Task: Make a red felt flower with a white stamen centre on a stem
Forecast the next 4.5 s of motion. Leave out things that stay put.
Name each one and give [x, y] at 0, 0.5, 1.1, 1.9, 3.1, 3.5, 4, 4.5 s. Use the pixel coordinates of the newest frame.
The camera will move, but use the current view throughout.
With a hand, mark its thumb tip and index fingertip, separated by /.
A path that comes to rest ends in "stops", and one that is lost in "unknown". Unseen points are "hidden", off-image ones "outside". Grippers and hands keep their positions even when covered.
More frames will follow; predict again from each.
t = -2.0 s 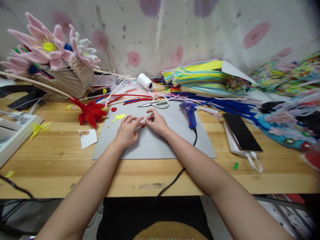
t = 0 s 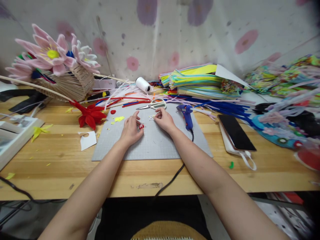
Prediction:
left hand: [140, 129]/[140, 111] [140, 127]/[141, 109] [133, 121]/[130, 115] [151, 115]/[150, 106] [140, 116]/[144, 103] [144, 116]/[151, 103] [131, 110]/[126, 95] [121, 112]/[122, 108]
right hand: [156, 118]/[155, 113] [156, 118]/[154, 112] [155, 116]/[154, 114] [155, 115]/[155, 112] [159, 112]/[158, 105] [150, 116]/[148, 109] [159, 110]/[162, 107] [156, 112]/[160, 108]

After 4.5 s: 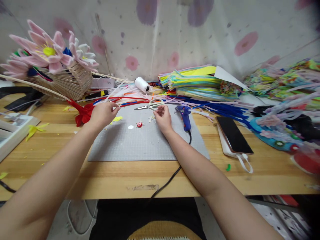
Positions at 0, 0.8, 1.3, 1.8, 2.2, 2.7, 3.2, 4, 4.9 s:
left hand: [119, 112]/[120, 108] [133, 108]/[131, 104] [151, 112]/[146, 109] [144, 113]/[138, 108] [138, 120]/[134, 115] [140, 121]/[133, 115] [140, 121]/[133, 116] [135, 123]/[135, 114] [134, 126]/[139, 112]
right hand: [154, 112]/[158, 108] [152, 113]/[156, 109] [150, 114]/[154, 110] [152, 118]/[152, 111] [155, 118]/[153, 113] [155, 118]/[153, 112] [157, 117]/[156, 113] stops

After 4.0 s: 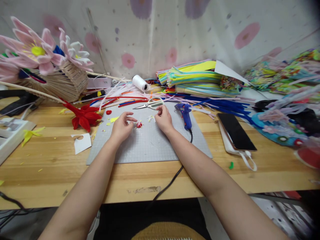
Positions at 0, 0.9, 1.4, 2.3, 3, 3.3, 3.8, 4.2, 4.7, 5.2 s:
left hand: [133, 123]/[133, 114] [133, 127]/[137, 112] [121, 116]/[118, 107] [132, 116]/[126, 106] [141, 120]/[134, 109] [134, 116]/[126, 110] [138, 120]/[133, 115] [137, 124]/[133, 118] stops
right hand: [158, 116]/[157, 110] [158, 116]/[157, 111] [160, 114]/[160, 109] [154, 107]/[158, 104] [154, 109]/[155, 105] [149, 112]/[152, 108] [140, 123]/[141, 115] [142, 123]/[140, 115] [143, 123]/[139, 115] [151, 117]/[148, 108]

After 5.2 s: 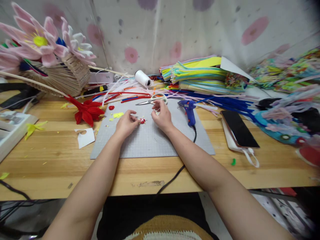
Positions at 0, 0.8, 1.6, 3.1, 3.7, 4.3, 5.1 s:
left hand: [140, 121]/[137, 114] [135, 119]/[133, 111] [134, 122]/[141, 107] [144, 111]/[143, 113] [146, 115]/[143, 117] [124, 107]/[122, 107] [146, 114]/[142, 114]
right hand: [154, 113]/[151, 103] [149, 121]/[140, 114] [157, 114]/[153, 105] [148, 119]/[146, 111] [147, 119]/[142, 111] [155, 120]/[148, 109] [143, 117]/[145, 111]

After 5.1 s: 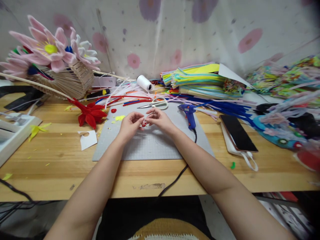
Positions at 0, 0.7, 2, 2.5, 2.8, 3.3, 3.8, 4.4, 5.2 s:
left hand: [148, 118]/[144, 117] [147, 120]/[141, 116] [139, 121]/[138, 116] [142, 114]/[142, 108] [141, 124]/[142, 118] [142, 123]/[145, 116] [143, 123]/[146, 116] [145, 128]/[147, 116] [135, 129]/[142, 112]
right hand: [145, 120]/[147, 114] [146, 119]/[148, 112] [159, 116]/[158, 115] [162, 111]/[161, 107] [160, 112]/[158, 107] [154, 117]/[150, 109] [152, 123]/[142, 115] [153, 123]/[142, 116] [156, 122]/[146, 111]

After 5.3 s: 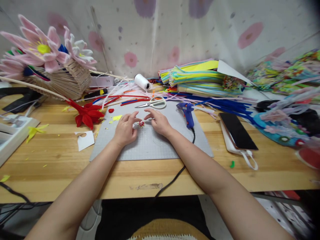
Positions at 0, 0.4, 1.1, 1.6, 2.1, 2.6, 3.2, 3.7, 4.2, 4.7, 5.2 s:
small white stamen: hidden hidden hidden [158, 116] [147, 118] [146, 122] [145, 123] hidden hidden hidden hidden
left hand: [133, 130]/[140, 111] [134, 131]/[144, 114] [133, 129]/[142, 113] [119, 115]/[113, 106] [122, 121]/[120, 105] [132, 130]/[141, 112] [133, 131]/[143, 113] [133, 132]/[144, 115] [132, 131]/[142, 112] stops
right hand: [154, 122]/[143, 110] [153, 123]/[141, 113] [162, 115]/[156, 106] [159, 116]/[157, 111] [148, 117]/[150, 110] [146, 122]/[146, 115] [146, 122]/[146, 115] [152, 118]/[151, 112] [159, 113]/[160, 107] [155, 115]/[155, 109] [150, 121]/[142, 113]

